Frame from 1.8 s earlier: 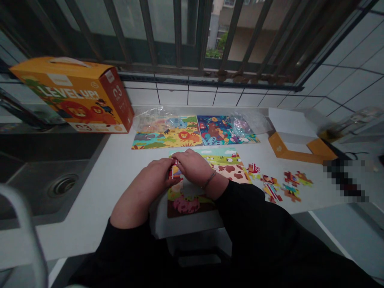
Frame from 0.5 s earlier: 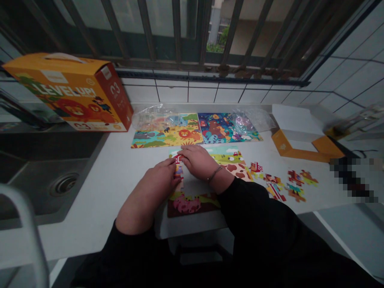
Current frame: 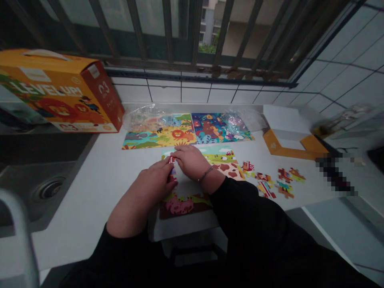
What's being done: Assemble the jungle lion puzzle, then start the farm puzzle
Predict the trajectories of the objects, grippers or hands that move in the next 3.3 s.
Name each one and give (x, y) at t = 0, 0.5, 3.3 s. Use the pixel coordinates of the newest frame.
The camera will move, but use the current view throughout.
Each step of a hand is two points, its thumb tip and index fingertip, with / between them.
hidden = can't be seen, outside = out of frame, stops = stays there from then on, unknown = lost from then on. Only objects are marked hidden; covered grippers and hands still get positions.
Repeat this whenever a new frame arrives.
red and orange barn window puzzle piece: (284, 174) (284, 174) (274, 168)
right hand: (175, 159)/(170, 155) (195, 185)/(185, 178) (273, 171)/(276, 168)

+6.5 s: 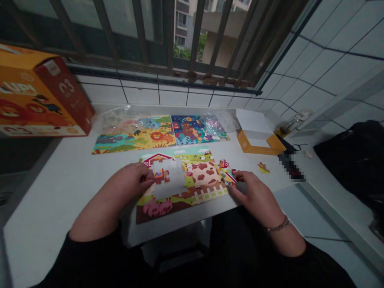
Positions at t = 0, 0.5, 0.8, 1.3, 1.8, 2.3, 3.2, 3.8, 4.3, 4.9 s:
red puzzle piece with white stripe: (229, 177) (165, 168) (160, 172) (160, 175) (160, 175) (164, 173) stops
red, white and yellow puzzle piece: (236, 174) (236, 174) (236, 174) (236, 174) (236, 174) (236, 174) (236, 174) (236, 174) (238, 173) (181, 178)
left hand: (154, 180)/(148, 186) (151, 180)/(147, 183) (152, 180)/(146, 182) (153, 178)/(153, 177) (153, 178)/(153, 177) (155, 176)/(155, 175) (155, 173)/(155, 176) (153, 172)/(154, 174) (154, 172)/(155, 174) (153, 173)/(152, 178)
right hand: (233, 185)/(233, 176) (164, 171)/(163, 168) (163, 172)/(160, 172) (162, 171)/(160, 174) (162, 170)/(159, 172) (165, 166)/(163, 168) (248, 181)/(246, 173) (259, 186)/(255, 175) (241, 179)/(236, 170) (188, 182)/(182, 176)

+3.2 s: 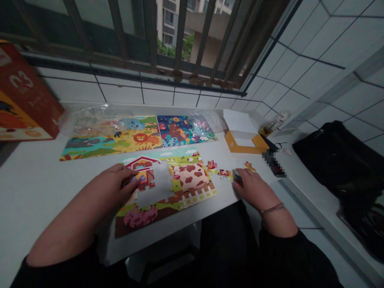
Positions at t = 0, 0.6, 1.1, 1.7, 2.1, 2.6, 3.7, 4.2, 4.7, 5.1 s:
red, white and yellow puzzle piece: (225, 174) (225, 174) (226, 174) (167, 183) (159, 181) (158, 180) (162, 180) (165, 178) stops
left hand: (139, 179)/(139, 182) (137, 178)/(138, 180) (137, 178)/(139, 180) (136, 179)/(136, 185) (135, 179)/(137, 183) (150, 185)/(153, 188) (152, 186)/(158, 187) (157, 188)/(165, 183) (155, 191)/(163, 186) (156, 192)/(163, 187)
right hand: (236, 181)/(234, 174) (247, 186)/(243, 175) (229, 179)/(224, 171) (175, 187)/(169, 181) (168, 184)/(161, 181) (170, 185)/(161, 183) (177, 185)/(172, 181) (179, 188)/(171, 180) (179, 187)/(172, 181) (177, 190)/(170, 187)

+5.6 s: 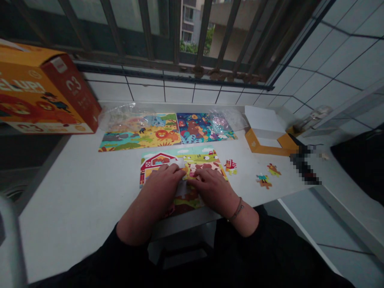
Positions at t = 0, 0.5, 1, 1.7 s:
left hand: (176, 186)/(185, 176) (173, 181)/(178, 169) (170, 182)/(173, 176) (168, 181)/(171, 175)
right hand: (195, 186)/(188, 183) (187, 182)/(184, 173) (179, 180)/(177, 175) (182, 181)/(181, 178)

